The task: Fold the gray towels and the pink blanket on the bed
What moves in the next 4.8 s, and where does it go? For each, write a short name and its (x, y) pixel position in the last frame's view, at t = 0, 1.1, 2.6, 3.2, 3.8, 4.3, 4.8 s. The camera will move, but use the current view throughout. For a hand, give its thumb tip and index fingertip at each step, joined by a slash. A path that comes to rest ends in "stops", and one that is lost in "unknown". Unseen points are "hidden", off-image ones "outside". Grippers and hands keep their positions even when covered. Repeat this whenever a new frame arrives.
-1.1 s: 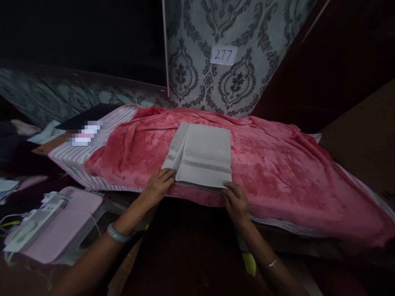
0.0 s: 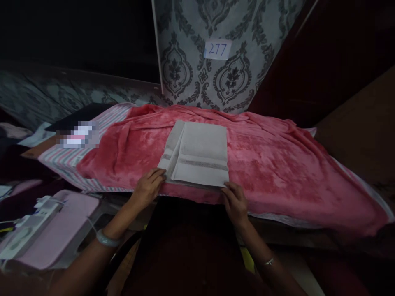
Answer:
folded gray towel: (196, 153) (197, 153) (197, 155) (196, 156) (195, 156) (195, 155) (204, 159)
left hand: (161, 180)/(166, 180) (177, 179)/(180, 178) (161, 182)/(165, 177) (157, 178)/(160, 167) (158, 173)/(158, 165) (166, 168)/(158, 156) (160, 162)/(158, 157)
right hand: (226, 191)/(220, 189) (227, 191)/(224, 190) (199, 188)/(193, 180) (188, 187)/(180, 179) (187, 187)/(179, 176) (180, 181)/(176, 166) (210, 180)/(194, 173)

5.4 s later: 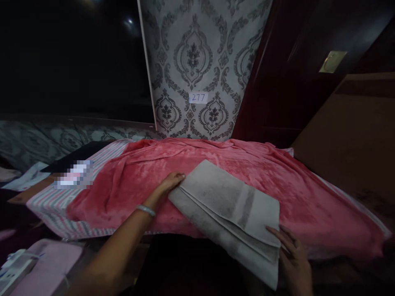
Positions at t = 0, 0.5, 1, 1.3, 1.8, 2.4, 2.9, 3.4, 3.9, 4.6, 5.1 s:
folded gray towel: (227, 215) (225, 211) (211, 194) (203, 184) (198, 182) (201, 184) stops
left hand: (186, 177)/(184, 177) (203, 172)/(200, 173) unknown
right hand: (275, 240)/(269, 230) (267, 229)/(260, 228) unknown

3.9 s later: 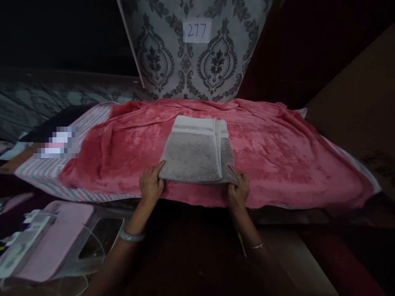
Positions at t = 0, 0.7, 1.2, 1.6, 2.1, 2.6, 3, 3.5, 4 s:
left hand: (159, 178)/(163, 162) (159, 177)/(163, 161) (158, 177)/(164, 162) (156, 178)/(165, 163) (158, 176)/(164, 159) (154, 176)/(167, 161) (154, 177)/(166, 161) (159, 177)/(174, 162) (190, 185)/(199, 167)
right hand: (232, 182)/(229, 168) (232, 185)/(231, 166) (231, 187)/(231, 167) (234, 187)/(226, 170) (233, 187)/(229, 166) (234, 189)/(226, 169) (234, 189)/(225, 169) (233, 187)/(222, 170) (219, 188)/(218, 167)

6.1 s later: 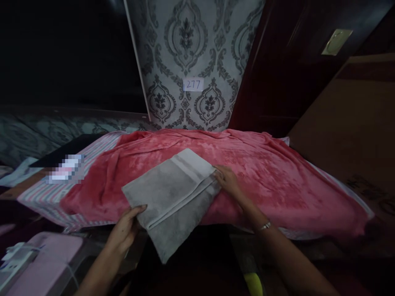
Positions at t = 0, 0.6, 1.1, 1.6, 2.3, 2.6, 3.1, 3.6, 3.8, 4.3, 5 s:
folded gray towel: (173, 198) (172, 202) (182, 180) (192, 170) stops
left hand: (148, 208)/(146, 202) (146, 203)/(144, 197) (164, 153)/(167, 146) (185, 135)/(192, 120) unknown
right hand: (213, 173)/(210, 166) (198, 165)/(200, 163) (219, 188)/(218, 184) (190, 192)/(193, 193) (219, 186)/(219, 175) (222, 190)/(220, 181) (223, 194)/(218, 186) (217, 198)/(215, 188) (218, 195)/(214, 188) (215, 188)/(213, 188) (216, 200)/(211, 183)

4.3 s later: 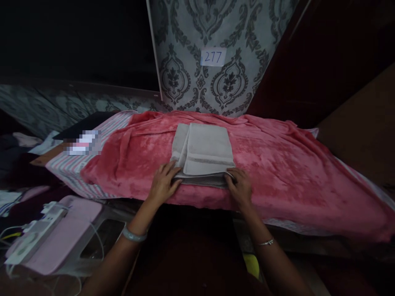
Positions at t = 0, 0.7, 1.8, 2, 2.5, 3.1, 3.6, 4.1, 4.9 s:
left hand: (180, 177)/(180, 169) (181, 169)/(182, 172) (183, 180)/(182, 170) (177, 176)/(181, 169) (169, 177)/(175, 167) (173, 178)/(173, 164) (172, 173)/(174, 162) (172, 173)/(173, 162) (164, 180)/(171, 163)
right hand: (226, 174)/(223, 174) (225, 186)/(222, 169) (222, 172)/(218, 171) (222, 172)/(219, 170) (223, 172)/(219, 171) (222, 170)/(220, 169) (227, 174)/(223, 170) (232, 184)/(232, 167) (235, 187)/(228, 169)

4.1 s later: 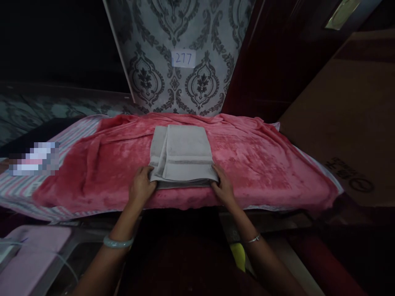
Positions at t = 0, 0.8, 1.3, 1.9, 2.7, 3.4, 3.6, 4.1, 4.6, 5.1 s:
folded gray towel: (181, 155) (182, 158) (182, 160) (181, 161) (182, 162) (184, 163) (183, 163) (182, 162) stops
left hand: (152, 180)/(153, 168) (144, 189)/(150, 170) (143, 191)/(153, 171) (143, 192)/(153, 172) (143, 191)/(151, 170) (144, 195)/(153, 173) (143, 194)/(153, 173) (142, 195)/(152, 175) (143, 193)/(151, 174) (150, 160)/(149, 168)
right hand: (213, 182)/(211, 166) (216, 185)/(209, 168) (215, 185)/(208, 170) (216, 186)/(208, 171) (216, 186)/(209, 170) (216, 187)/(211, 172) (216, 187)/(210, 172) (217, 188)/(209, 174) (215, 186)/(210, 172) (216, 161)/(210, 168)

